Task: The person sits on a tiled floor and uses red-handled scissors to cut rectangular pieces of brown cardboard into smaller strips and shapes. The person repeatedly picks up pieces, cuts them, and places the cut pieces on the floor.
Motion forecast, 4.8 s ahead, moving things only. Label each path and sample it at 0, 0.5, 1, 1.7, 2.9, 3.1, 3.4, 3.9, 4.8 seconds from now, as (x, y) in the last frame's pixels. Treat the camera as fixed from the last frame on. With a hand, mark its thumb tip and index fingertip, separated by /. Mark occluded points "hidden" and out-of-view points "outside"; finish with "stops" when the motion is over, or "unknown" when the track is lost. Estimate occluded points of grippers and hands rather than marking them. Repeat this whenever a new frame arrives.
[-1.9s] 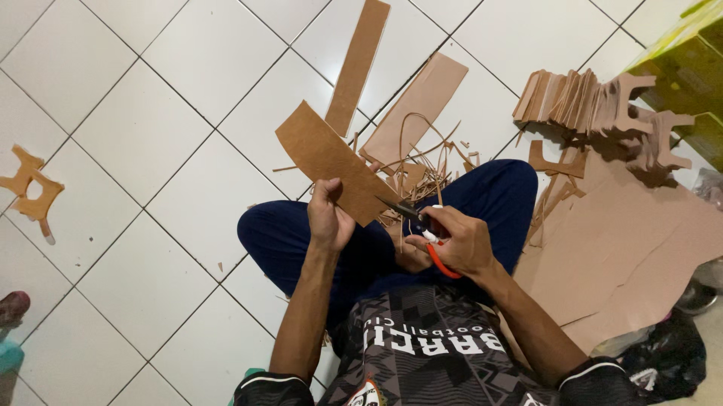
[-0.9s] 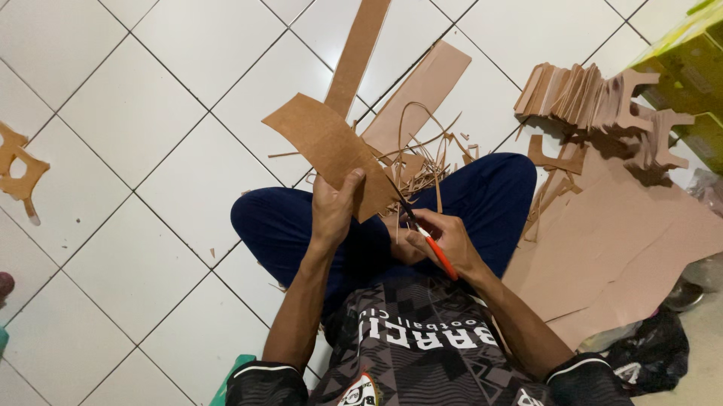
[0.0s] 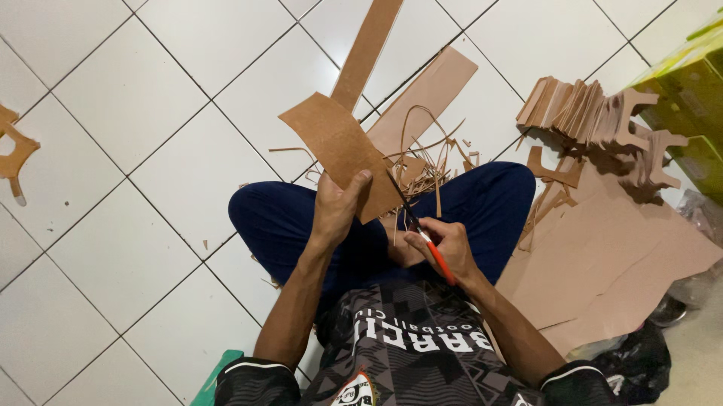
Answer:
red-handled scissors: (419, 229) (420, 231) (418, 227) (412, 225) (409, 219) stops
wide brown cardboard rectangle: (343, 151) (356, 157) (351, 154) (357, 165) (349, 157) (349, 159) (336, 164) (344, 171) (351, 175)
left hand: (367, 173)/(363, 161) (365, 169)/(374, 161) (369, 174)/(380, 171) (369, 172)/(369, 168) (366, 174)/(347, 147) (366, 177)/(349, 151) (350, 172)/(355, 150) (357, 176)/(355, 159) (358, 173)/(366, 168)
right hand: (406, 235)/(411, 232) (407, 235)/(408, 235) (402, 231)/(407, 221) (398, 229)/(402, 219) (390, 228)/(411, 208) (392, 226)/(410, 211) (386, 233)/(409, 211) (388, 229)/(410, 208) (391, 225)/(409, 208)

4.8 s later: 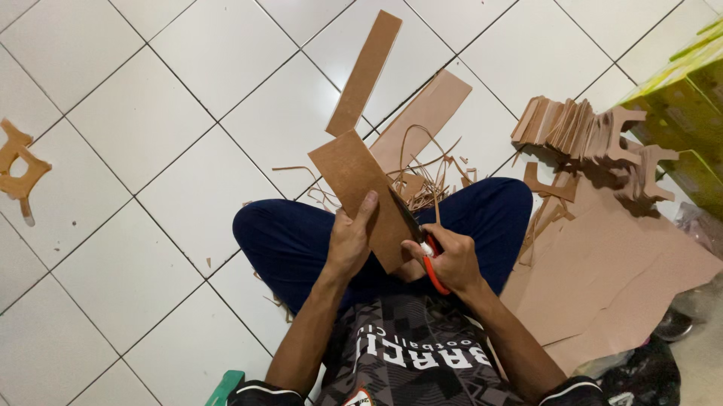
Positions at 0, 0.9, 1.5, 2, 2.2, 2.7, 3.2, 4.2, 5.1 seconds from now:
red-handled scissors: (421, 241) (418, 241) (417, 242) (417, 240) (418, 238) (418, 236) (433, 220) (433, 210) (440, 231)
wide brown cardboard rectangle: (365, 198) (366, 207) (365, 206) (370, 210) (375, 213) (378, 215) (359, 201) (395, 195) (400, 210)
left hand: (372, 196)/(379, 191) (369, 191)/(370, 162) (363, 190)/(376, 176) (369, 197)/(377, 177) (375, 203)/(384, 196) (382, 212)/(390, 205) (349, 176)/(356, 180) (409, 218)/(405, 206) (412, 236)/(411, 226)
right hand: (405, 247)/(421, 230) (399, 249)/(417, 228) (398, 247)/(411, 232) (398, 244)/(412, 230) (400, 244)/(417, 224) (399, 243)/(418, 224) (415, 221)/(422, 223) (413, 204)/(415, 197) (420, 229)/(433, 222)

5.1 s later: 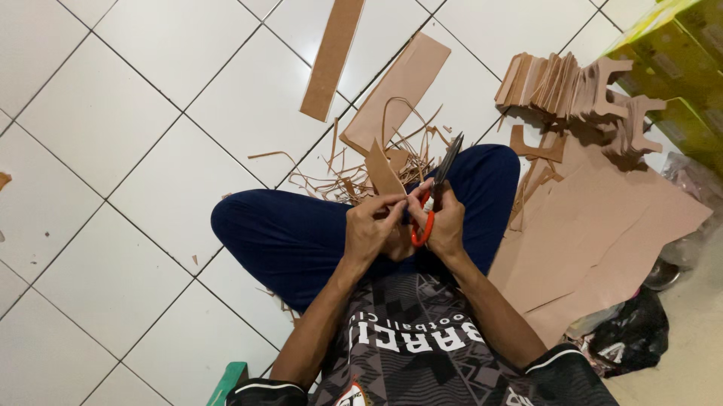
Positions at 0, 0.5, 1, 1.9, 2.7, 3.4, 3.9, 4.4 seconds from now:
red-handled scissors: (430, 197) (409, 221) (427, 216) (428, 222) (430, 224) (435, 204) (427, 208) (433, 195)
wide brown cardboard rectangle: (387, 180) (386, 189) (385, 190) (387, 199) (388, 213) (389, 194) (389, 193) (379, 177)
left hand: (402, 205)/(401, 196) (395, 217)/(391, 217) (396, 213)/(397, 214) (403, 215)/(401, 219) (404, 222)/(400, 231) (401, 207)/(393, 209) stops
right hand: (410, 197)/(422, 189) (395, 219)/(406, 201) (400, 214)/(408, 207) (403, 217)/(414, 208) (398, 218)/(409, 206) (402, 204)/(417, 191) (399, 208)/(410, 199) (399, 199)/(409, 189)

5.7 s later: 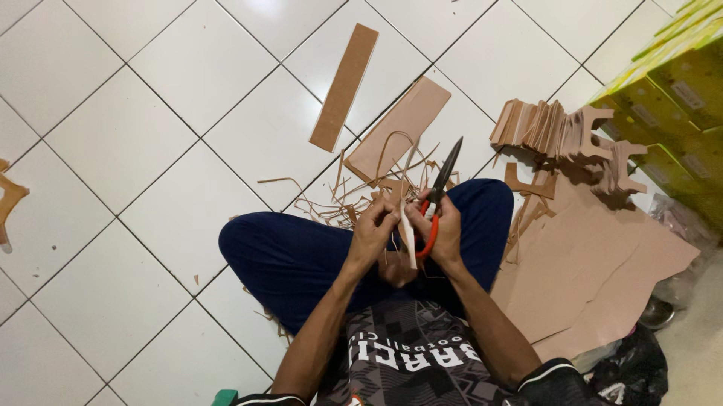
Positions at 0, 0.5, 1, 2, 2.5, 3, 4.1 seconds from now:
red-handled scissors: (435, 201) (432, 201) (423, 201) (430, 172) (430, 168) (426, 162) (431, 161)
wide brown cardboard rectangle: (406, 214) (398, 215) (398, 217) (398, 213) (404, 201) (392, 198) (391, 228)
left hand: (404, 207)/(402, 213) (399, 207)/(399, 213) (397, 194)/(393, 202) (392, 177)/(394, 188) (393, 163)/(398, 171) (393, 168)/(391, 175) (380, 170)/(378, 173)
right hand: (404, 203)/(414, 193) (406, 204)/(415, 189) (400, 201)/(409, 193) (403, 181)/(411, 169) (407, 171)/(416, 160) (401, 166)/(411, 154) (395, 171)/(403, 157)

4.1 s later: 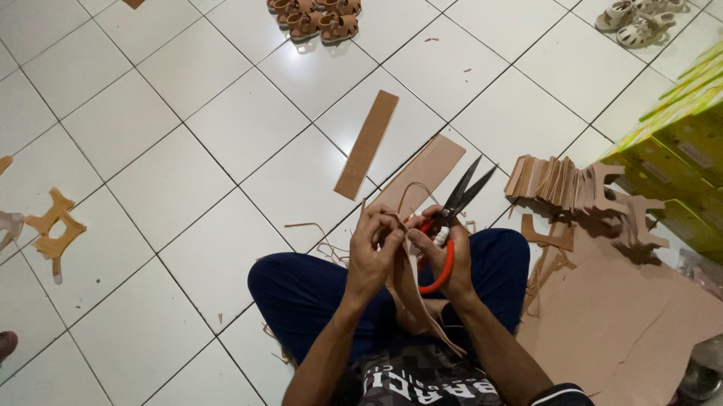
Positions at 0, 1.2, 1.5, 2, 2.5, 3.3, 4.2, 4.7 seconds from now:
red-handled scissors: (445, 223) (424, 263) (424, 267) (423, 275) (426, 281) (427, 285) (426, 287) (425, 291)
wide brown cardboard rectangle: (410, 282) (344, 212) (343, 214) (342, 214) (342, 215) (359, 224) (362, 222) (352, 225)
left hand: (401, 231)/(399, 233) (355, 218)/(354, 198) (348, 211)/(346, 199) (359, 222)/(356, 212) (364, 225)/(361, 220) (380, 239)/(377, 227) (380, 239)/(376, 226) (366, 230)/(370, 217)
right hand: (414, 231)/(421, 219) (409, 271)/(415, 259) (407, 278)/(420, 256) (411, 288)/(417, 262) (413, 286)/(409, 274) (411, 287)/(414, 288) (410, 288)/(410, 280) (408, 296)/(417, 284)

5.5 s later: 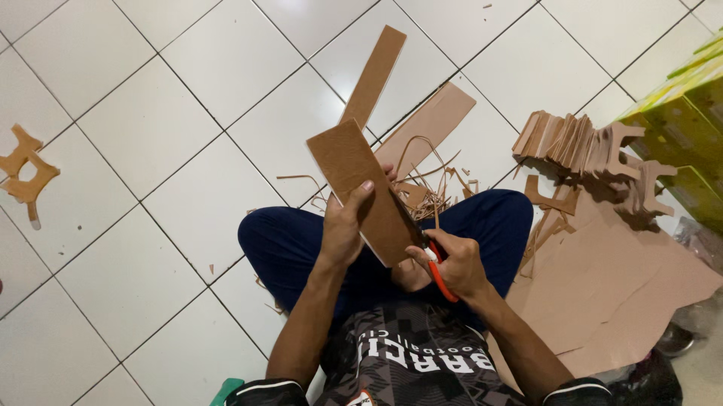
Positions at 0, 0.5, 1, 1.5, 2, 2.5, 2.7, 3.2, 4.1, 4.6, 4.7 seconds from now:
wide brown cardboard rectangle: (364, 193) (369, 204) (368, 210) (368, 213) (372, 219) (374, 223) (377, 223) (382, 229) (358, 231) (357, 207) (351, 166)
left hand: (371, 187)/(380, 170) (372, 196)/(377, 178) (370, 197)/(380, 177) (365, 196)/(378, 178) (366, 200)/(378, 181) (373, 209)/(384, 191) (377, 215)/(389, 204) (380, 223)/(390, 220) (345, 201)/(343, 191) (362, 201)/(356, 184) (361, 167)/(353, 146)
right hand: (408, 251)/(420, 237) (406, 252)/(421, 233) (401, 252)/(420, 225) (401, 253)/(419, 232) (401, 251)/(420, 229) (401, 254)/(417, 234) (400, 253)/(418, 232) (400, 254)/(416, 235) (405, 247)/(414, 241) (399, 260)/(405, 255) (415, 249)/(421, 244)

